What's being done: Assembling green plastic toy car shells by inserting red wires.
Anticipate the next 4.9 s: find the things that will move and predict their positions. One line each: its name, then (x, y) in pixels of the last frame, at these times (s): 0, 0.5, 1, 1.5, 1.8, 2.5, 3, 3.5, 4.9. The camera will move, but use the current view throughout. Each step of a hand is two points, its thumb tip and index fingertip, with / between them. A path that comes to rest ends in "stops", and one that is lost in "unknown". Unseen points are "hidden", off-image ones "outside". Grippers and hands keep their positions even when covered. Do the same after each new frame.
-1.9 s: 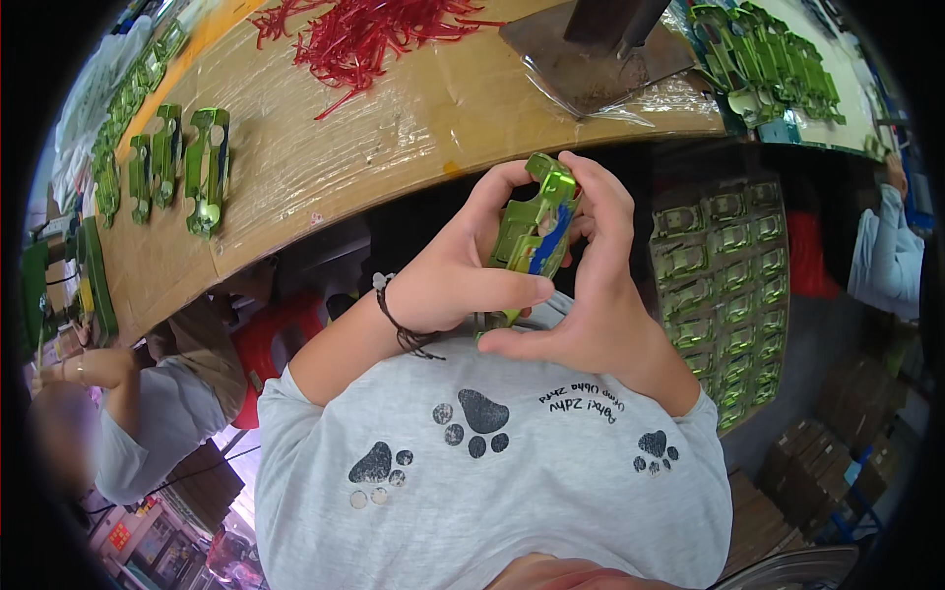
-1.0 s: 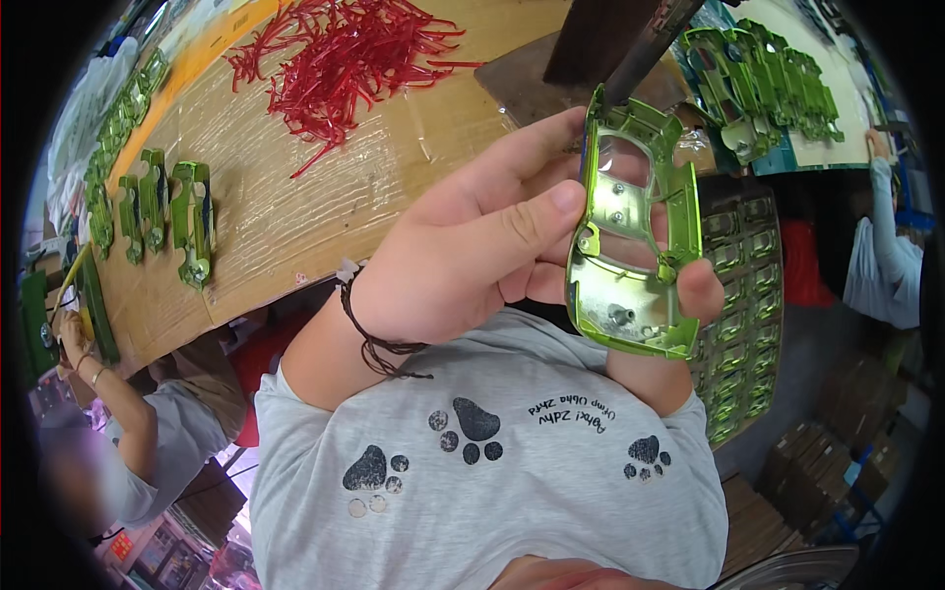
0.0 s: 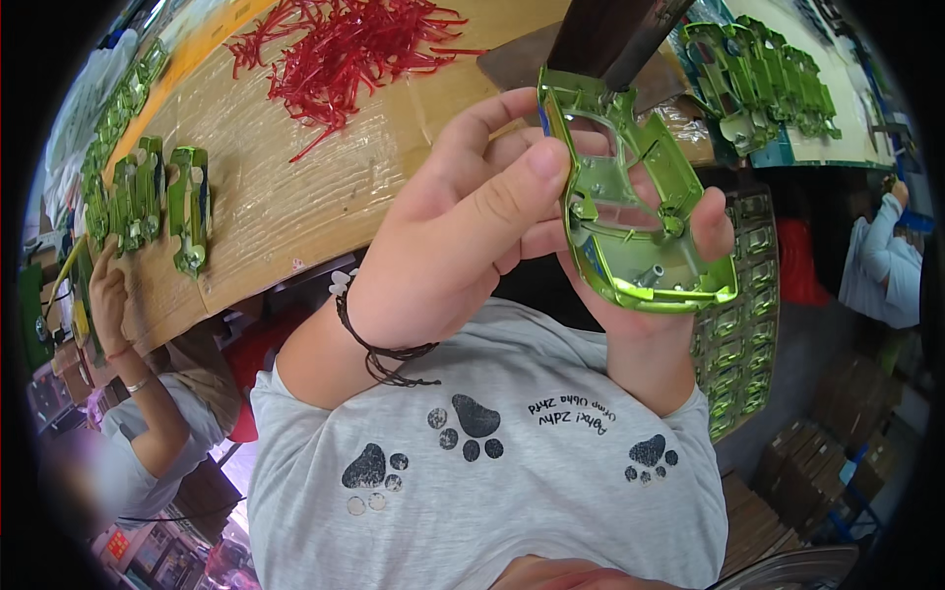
green toy car shell: (628, 199) (624, 180) (620, 192) (716, 182) (684, 122) (726, 82) (763, 71) (797, 71) hidden
green toy car shell: (189, 209) (189, 209) (189, 209) (189, 209) (189, 209) (198, 197) (196, 215) (187, 215) (174, 243)
bunch of green toy car shells: (759, 83) (759, 83) (759, 83) (759, 83) (759, 83) (806, 88) (821, 84) (840, 89) (842, 92)
left hand: (526, 128)/(548, 100) (507, 121)/(570, 106) (544, 162)/(542, 116) (414, 285)/(444, 265) (225, 234)/(219, 210) (206, 231)/(186, 209) (201, 231)/(183, 217) (187, 249)/(174, 247) (223, 217)/(171, 229)
right hand: (738, 195)/(591, 117) (757, 188)/(611, 118) (711, 203)/(593, 125) (724, 192)/(739, 143) (705, 130)/(708, 92) (731, 104)/(743, 100) (771, 82)/(778, 83) (800, 81)/(808, 84) (322, 192)/(292, 152)

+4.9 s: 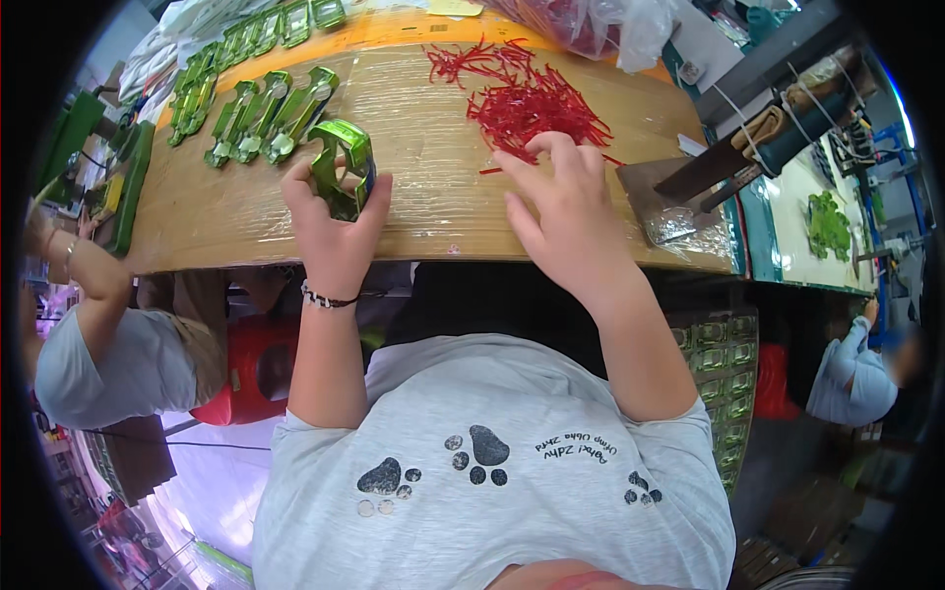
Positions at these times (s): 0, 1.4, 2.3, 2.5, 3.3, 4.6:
green toy car shell: (343, 168) (444, 156) (595, 306) (614, 316) (619, 313) (626, 317)
thin red plastic wire: hidden (529, 200) (594, 272) (607, 289) (609, 290) (632, 303)
left hand: (388, 180)/(327, 158) (439, 160)/(433, 133) (536, 324)/(557, 258) (551, 328)/(581, 272) (557, 330)/(582, 276) (572, 334)/(616, 289)
right hand: (512, 205)/(503, 165) (542, 223)/(547, 213) (600, 304)/(610, 281) (609, 313)/(623, 290) (614, 320)/(624, 298) (643, 320)/(649, 304)

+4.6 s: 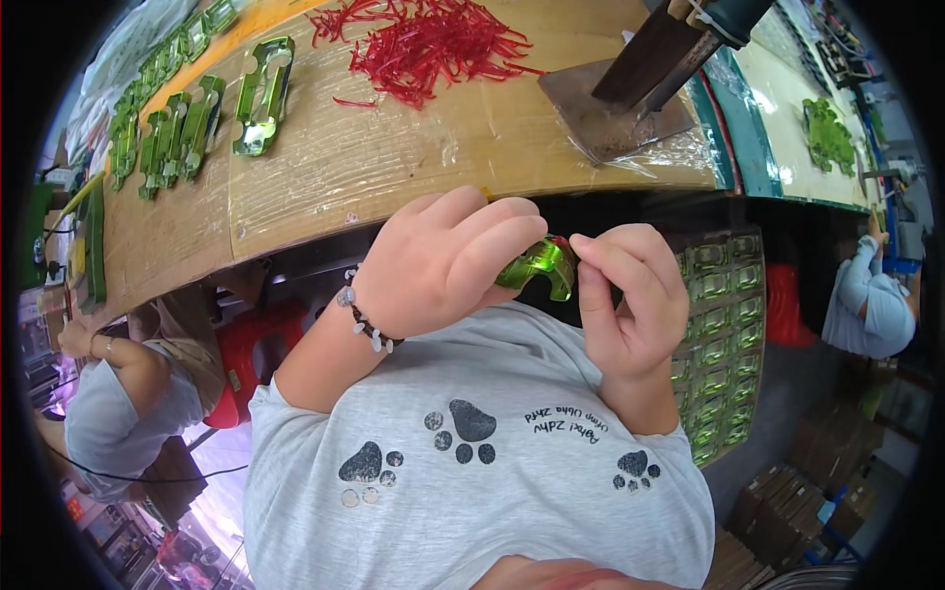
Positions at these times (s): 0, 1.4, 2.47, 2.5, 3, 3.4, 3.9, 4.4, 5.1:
green toy car shell: (534, 265) (565, 266) (672, 193) (674, 191) (645, 169) (656, 180) (763, 187) (799, 139) hidden
green toy car shell: (263, 97) (263, 97) (263, 97) (263, 97) (263, 97) (263, 97) (263, 97) (252, 115) (279, 161)
left hand: (503, 287)/(537, 227) (577, 329)/(587, 225) (623, 133)/(625, 129) (623, 129)/(625, 129) (590, 123)/(588, 122) (589, 125)/(583, 121) (301, 148)/(289, 121) (260, 159)/(227, 144) (289, 216)/(239, 158)
right hand: (584, 260)/(581, 240) (632, 282)/(620, 261) (747, 192)/(663, 133) (746, 183)/(661, 131) (715, 160)/(629, 121) (733, 172)/(616, 123) (790, 194)/(772, 165) (819, 155)/(806, 152) (443, 210)/(434, 154)

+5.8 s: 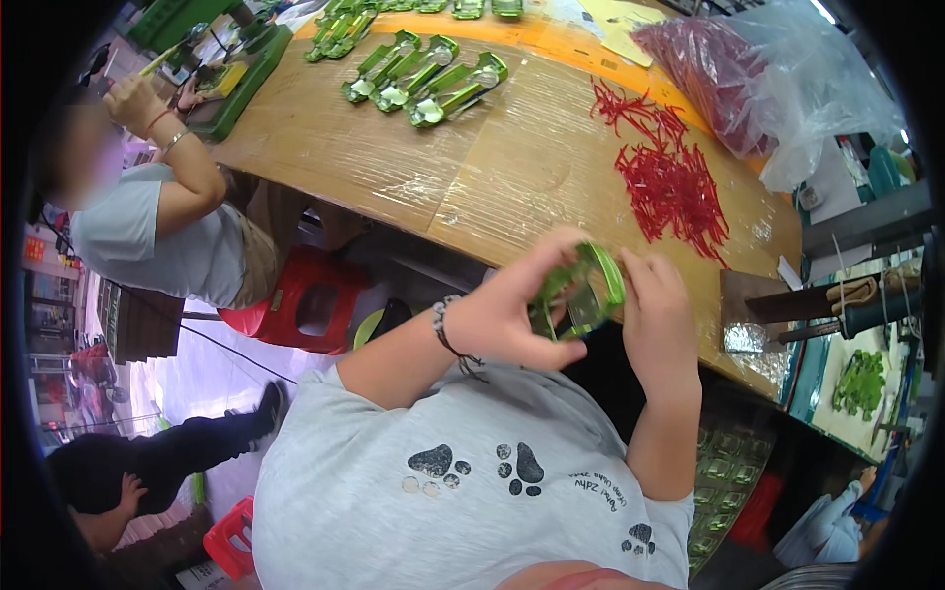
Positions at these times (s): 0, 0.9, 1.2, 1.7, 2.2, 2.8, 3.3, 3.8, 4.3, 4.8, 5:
green toy car shell: (576, 292) (597, 354) (601, 356) (597, 350) (632, 390) (731, 391) (754, 396) (756, 374) (754, 384) (736, 416) (776, 435)
left hand: (571, 356)/(598, 252) (571, 376)/(609, 331) (572, 372)/(609, 331) (567, 368)/(608, 325) (619, 433)/(661, 365) (735, 373)/(743, 355) (761, 374)/(760, 344) (751, 351)/(743, 329) (750, 353)/(741, 316) (687, 358)/(709, 331) (561, 202)/(579, 182)
right hand: (627, 286)/(622, 261) (640, 361)/(646, 332) (637, 369)/(644, 339) (636, 362)/(635, 337) (632, 434)/(685, 373) (756, 423)/(749, 359) (786, 426)/(765, 356) (792, 403)/(763, 350) (797, 413)/(761, 350) (765, 443)/(760, 384) (782, 452)/(798, 425)

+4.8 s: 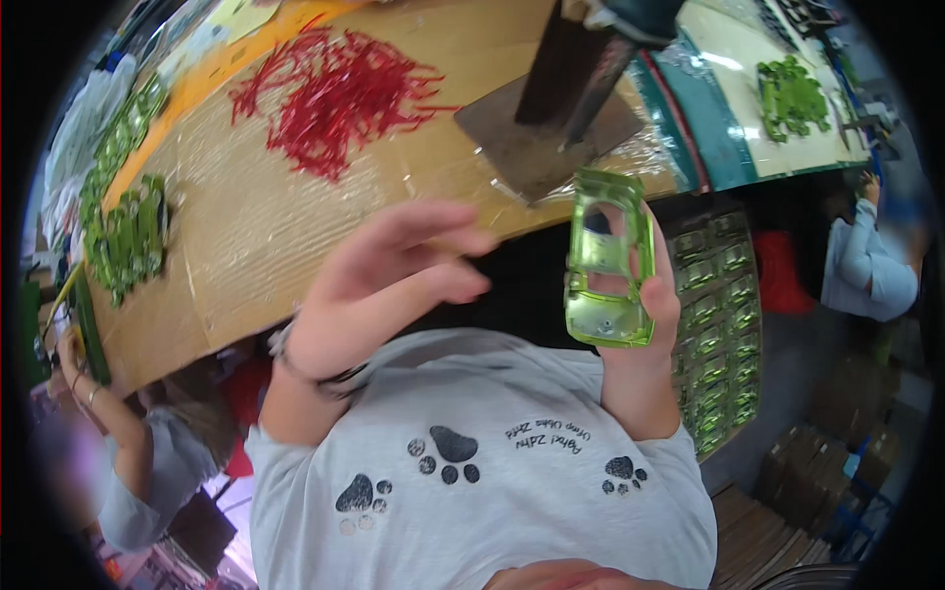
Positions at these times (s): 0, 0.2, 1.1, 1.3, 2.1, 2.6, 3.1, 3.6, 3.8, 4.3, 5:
green toy car shell: (610, 258) (711, 223) (755, 85) hidden hidden hidden hidden hidden hidden hidden hidden
green toy car shell: (152, 224) (152, 224) (162, 214) (166, 229) (285, 242) (299, 221) (363, 329) (422, 353) (422, 349) (430, 332) (488, 300)
green toy car shell: (133, 237) (133, 237) (139, 226) (146, 232) (235, 226) (218, 247) stops
green toy car shell: (117, 248) (117, 248) (120, 250) (125, 255) (192, 231) stops
thin red plastic wire: hidden hidden hidden hidden hidden hidden (320, 265) (385, 337) (395, 329) (451, 309) hidden
left hand: (429, 277)/(448, 214) (239, 243)/(232, 215) (172, 249)/(147, 242) (184, 262)/(156, 253) (277, 293)/(235, 260) (320, 268)/(261, 216) (372, 334)/(306, 283) (425, 358)/(375, 309) (434, 359)/(383, 302) (453, 372)/(435, 279) (509, 352)/(498, 244)
right hand: (668, 278)/(623, 191) (730, 245)/(734, 192) (762, 90)/(794, 104) (783, 107)/(801, 130) (352, 194)/(327, 171) (321, 166)/(312, 156) (348, 257)/(337, 227) (417, 357)/(423, 376) (429, 353)/(439, 362) (467, 338)/(463, 315) (511, 335)/(522, 267)

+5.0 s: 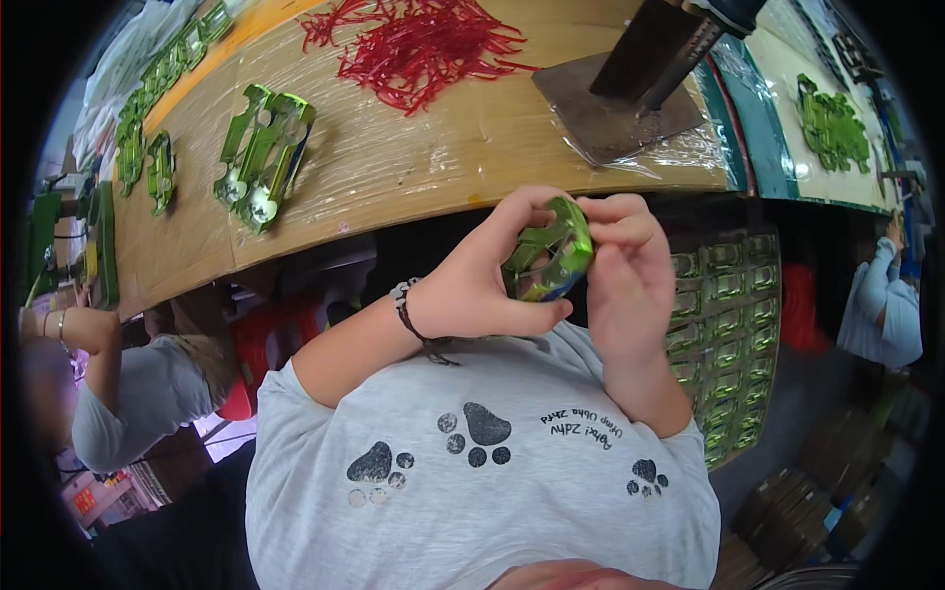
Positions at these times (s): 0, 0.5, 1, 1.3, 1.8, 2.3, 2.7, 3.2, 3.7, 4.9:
green toy car shell: (549, 251) (642, 220) (684, 188) (658, 171) (657, 175) (657, 177) (646, 206) (781, 145) (809, 125) hidden
green toy car shell: hidden hidden hidden hidden hidden hidden (197, 127) (197, 127) (197, 127) (236, 158)
left hand: (561, 307)/(566, 200) (583, 156)/(621, 160) (623, 145)/(635, 126) (603, 141)/(613, 124) (588, 141)/(584, 113) (593, 141)/(594, 118) (582, 195)/(581, 146) (193, 223)/(198, 193) (184, 207)/(175, 191) (236, 196)/(213, 168)
right hand: (573, 283)/(592, 220) (689, 235)/(646, 164) (770, 188)/(669, 145) (731, 165)/(636, 143) (744, 167)/(630, 124) (737, 163)/(607, 120) (728, 210)/(630, 147) (786, 162)/(790, 137) (808, 131)/(819, 140) (414, 106)/(418, 98)

